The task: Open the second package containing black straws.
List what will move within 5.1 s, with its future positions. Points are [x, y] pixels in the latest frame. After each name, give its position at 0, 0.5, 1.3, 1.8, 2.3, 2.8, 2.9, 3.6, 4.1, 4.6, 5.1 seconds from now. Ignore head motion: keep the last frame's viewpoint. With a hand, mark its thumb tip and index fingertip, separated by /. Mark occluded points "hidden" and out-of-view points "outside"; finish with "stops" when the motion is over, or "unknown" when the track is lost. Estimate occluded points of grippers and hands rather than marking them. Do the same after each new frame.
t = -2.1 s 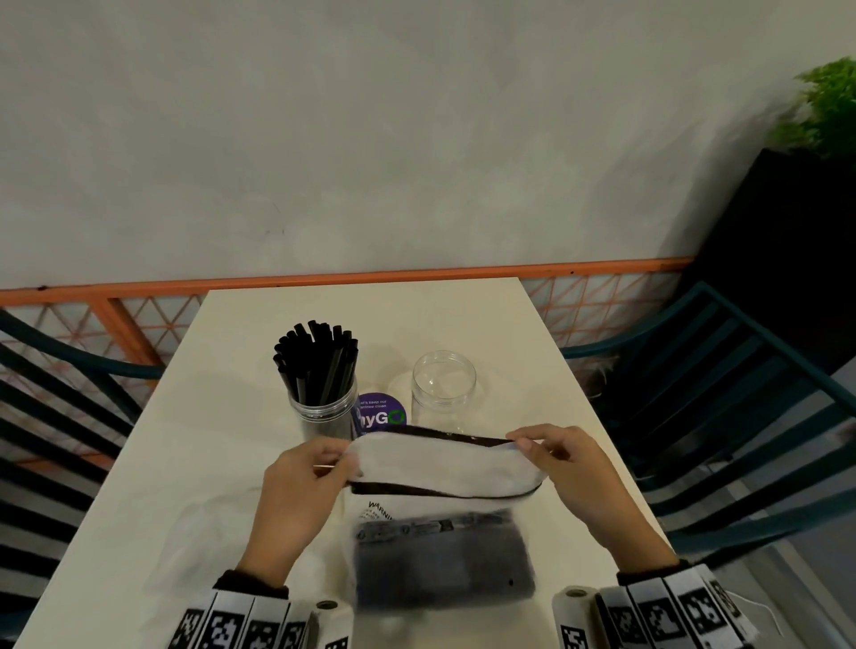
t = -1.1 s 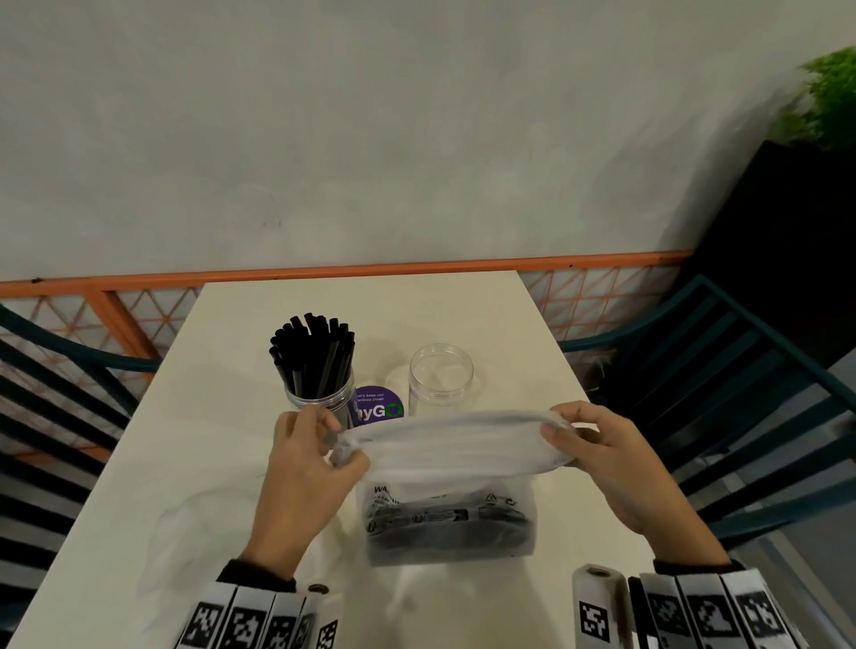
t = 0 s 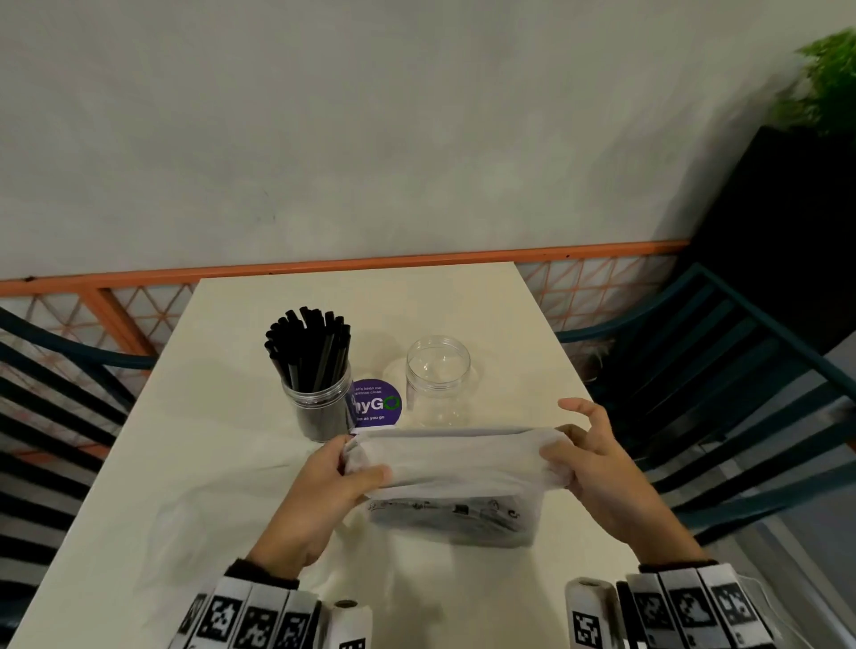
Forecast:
frosted plastic bag with printed warning: [452, 482] [453, 490] [446, 496] [461, 483] [472, 492] [477, 500] [475, 498] [453, 496] [447, 495] [457, 491] [471, 520]
bundle of thin black straws: [452, 519] [453, 484] [444, 536] [460, 514] [472, 527] [460, 530] [457, 522] [454, 499] [450, 493] [457, 493] [471, 520]
left hand: [394, 474]/[386, 444] [396, 493]/[386, 461] [359, 447]/[351, 435] [396, 473]/[376, 435] [387, 476]/[373, 472] [372, 467]/[380, 473] [370, 460]/[377, 471] [369, 474]/[349, 465] [370, 476]/[385, 477] [363, 475]/[377, 474] [381, 517]/[366, 491]
right hand: [543, 447]/[550, 403] [512, 458]/[506, 452] [533, 465]/[519, 459] [547, 455]/[559, 445] [563, 462]/[566, 449] [569, 483]/[546, 467] [559, 464]/[543, 461] [537, 476]/[526, 479] [526, 481]/[523, 479] [540, 480]/[535, 482] [559, 496]/[570, 483]

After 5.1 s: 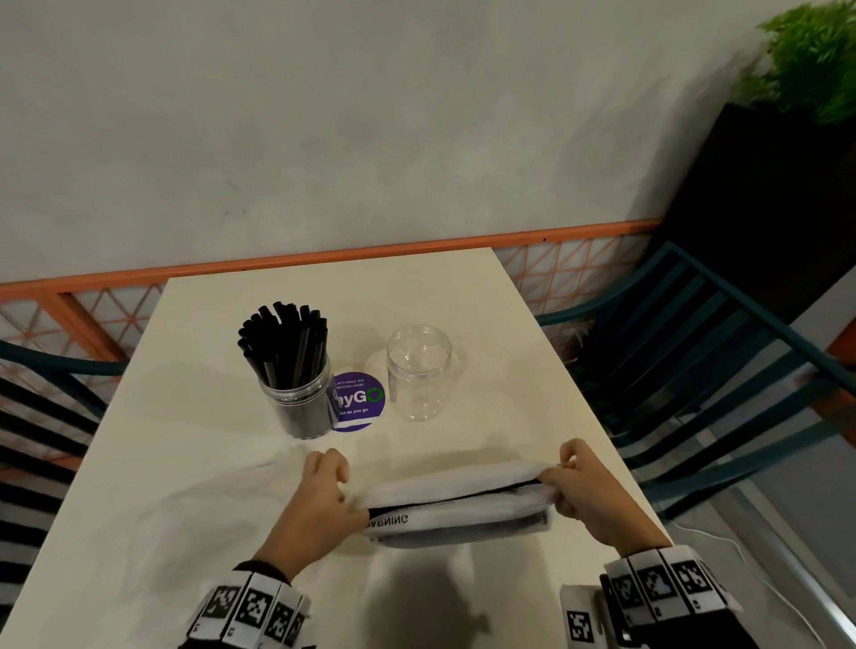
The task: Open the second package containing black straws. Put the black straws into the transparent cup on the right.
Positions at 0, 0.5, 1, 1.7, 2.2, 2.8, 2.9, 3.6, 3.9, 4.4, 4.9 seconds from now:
frosted plastic bag with printed warning: [457, 506] [439, 516] [442, 514] [426, 528] [441, 490] [441, 484] [440, 484] [430, 483] [431, 482] [424, 488] [399, 511]
bundle of thin black straws: [457, 506] [433, 512] [440, 505] [421, 500] [447, 487] [456, 476] [455, 476] [456, 471] [457, 470] [453, 468] [441, 481]
left hand: [368, 510]/[351, 485] [372, 497]/[383, 463] [359, 504]/[397, 465] [403, 487]/[434, 438] [372, 471]/[378, 424] [378, 448]/[374, 453] [386, 451]/[384, 449] [373, 448]/[384, 419] [399, 450]/[397, 445] [401, 446]/[403, 415] [380, 452]/[390, 437]
right hand: [543, 476]/[553, 463] [516, 543]/[483, 519] [512, 495]/[487, 464] [403, 512]/[384, 487] [449, 462]/[430, 452] [447, 477]/[440, 426] [440, 479]/[435, 426] [438, 476]/[442, 433] [426, 474]/[433, 428] [425, 483]/[443, 421] [408, 537]/[413, 454]

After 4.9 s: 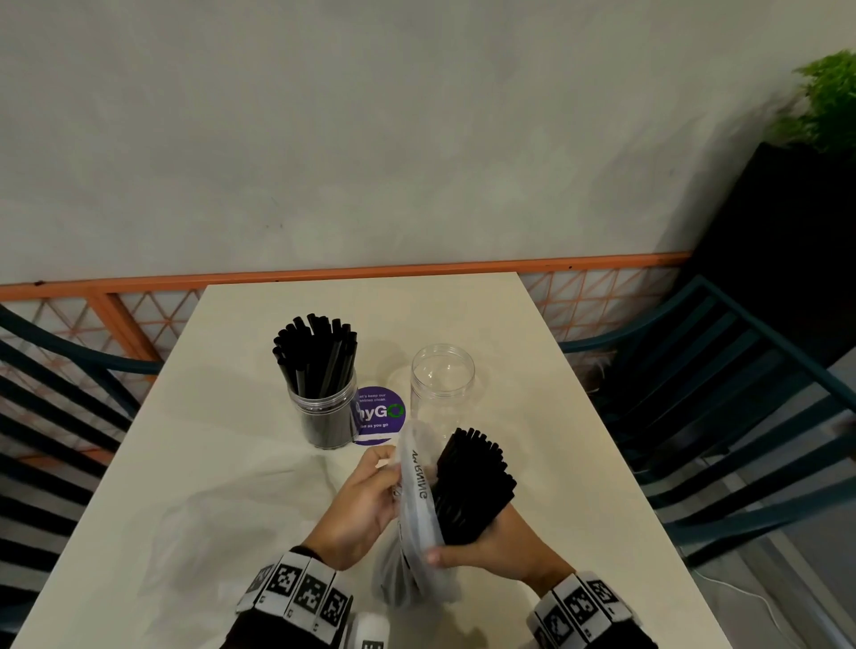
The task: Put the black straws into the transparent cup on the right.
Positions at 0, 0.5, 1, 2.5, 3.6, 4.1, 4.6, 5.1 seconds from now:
frosted plastic bag with printed warning: [417, 529] [443, 535] [436, 548] [460, 503] [483, 519] [485, 525] [530, 406] [543, 290]
bundle of thin black straws: [461, 502] [455, 491] [454, 503] [432, 446] [475, 447] [499, 457] [479, 380] [483, 319]
left hand: [401, 468]/[412, 453] [402, 445]/[412, 441] [383, 461]/[395, 441] [433, 504]/[419, 505] [521, 455]/[491, 391] [524, 462]/[522, 464] [460, 364]/[473, 358] [488, 357]/[431, 308]
right hand: [427, 555]/[434, 472] [436, 525]/[452, 456] [478, 579]/[458, 503] [484, 498]/[479, 483] [493, 505]/[483, 486] [487, 504]/[480, 500] [534, 409]/[529, 387] [526, 317]/[520, 298]

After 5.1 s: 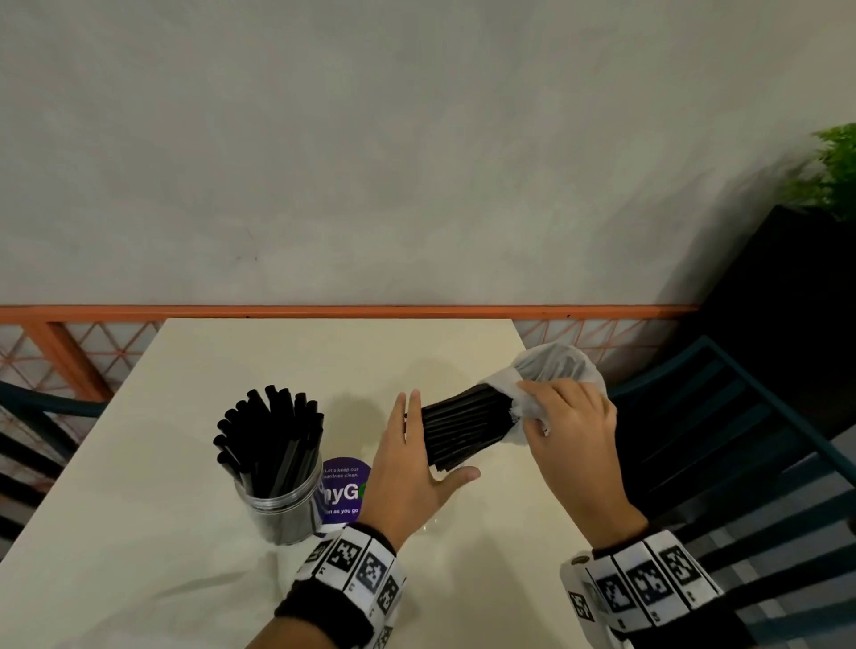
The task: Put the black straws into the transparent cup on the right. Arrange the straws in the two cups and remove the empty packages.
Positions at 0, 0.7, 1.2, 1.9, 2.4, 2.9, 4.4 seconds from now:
frosted plastic bag with printed warning: [551, 381] [493, 356] [456, 385] [447, 335] [401, 638] outside outside
bundle of thin black straws: [479, 416] [450, 420] [426, 455] stops
left hand: [483, 466]/[416, 388] [467, 466]/[410, 435] [425, 454]/[406, 400] [401, 384]/[388, 380] [251, 623]/[263, 600] outside outside
right hand: [530, 413]/[523, 387] [466, 421]/[448, 412] [481, 467]/[479, 441] [516, 421]/[508, 385] [502, 543]/[535, 564] [472, 612]/[452, 590] outside

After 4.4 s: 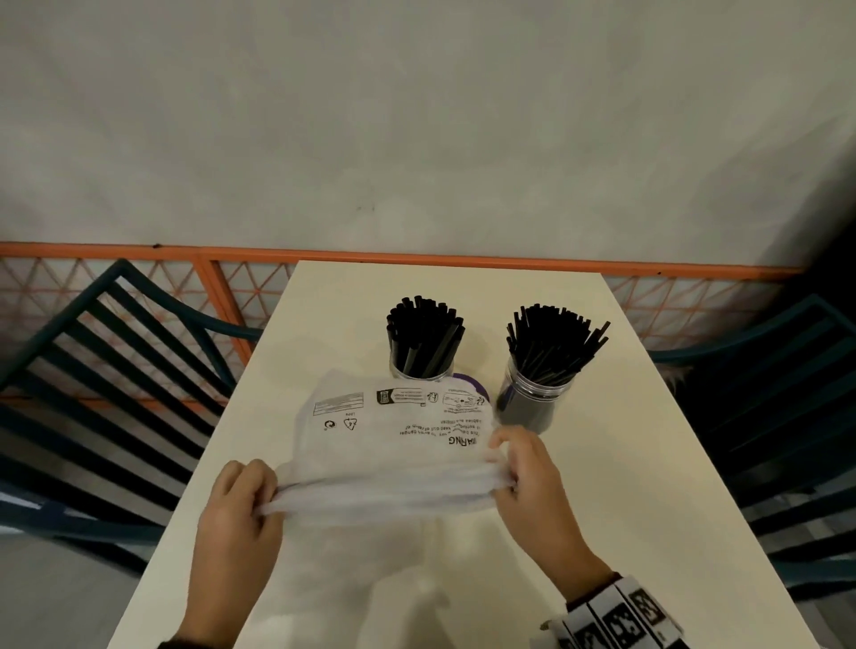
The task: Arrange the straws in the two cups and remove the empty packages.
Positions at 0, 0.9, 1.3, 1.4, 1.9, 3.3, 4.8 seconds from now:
frosted plastic bag with printed warning: [391, 448] [341, 537] [341, 546] [344, 547] [414, 460] stops
bundle of thin black straws: [546, 359] [546, 359] [546, 359] [546, 359] [546, 359] [553, 343] [552, 355]
left hand: [264, 504]/[269, 506] [340, 584]/[325, 508] [326, 556]/[302, 553] [324, 551]/[298, 546] [493, 481]/[455, 406] [586, 379]/[531, 297] [451, 349]/[394, 312]
right hand: [497, 478]/[483, 457] [342, 541]/[350, 539] [365, 519]/[364, 496] [380, 502]/[378, 490] [573, 425]/[582, 399] [543, 363]/[574, 298] [469, 407]/[475, 379]

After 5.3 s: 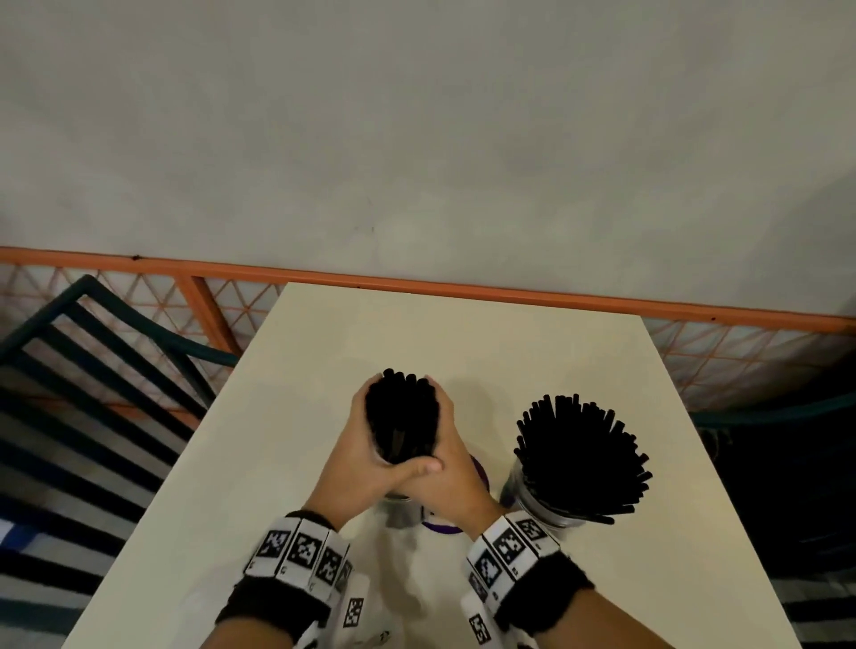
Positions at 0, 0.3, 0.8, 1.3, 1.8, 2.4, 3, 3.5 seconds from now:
frosted plastic bag with printed warning: [374, 632] [374, 632] [374, 632] [374, 632] outside outside outside outside
thin translucent plastic bag: [207, 602] [207, 602] [207, 602] [207, 602] [303, 622] outside outside outside
left hand: [448, 471]/[394, 372] [427, 494]/[363, 379] [434, 455]/[389, 384] [363, 561]/[343, 480] outside outside outside outside
right hand: [367, 462]/[421, 373] [383, 487]/[445, 381] [380, 460]/[414, 388] [418, 554]/[446, 488] outside outside outside outside

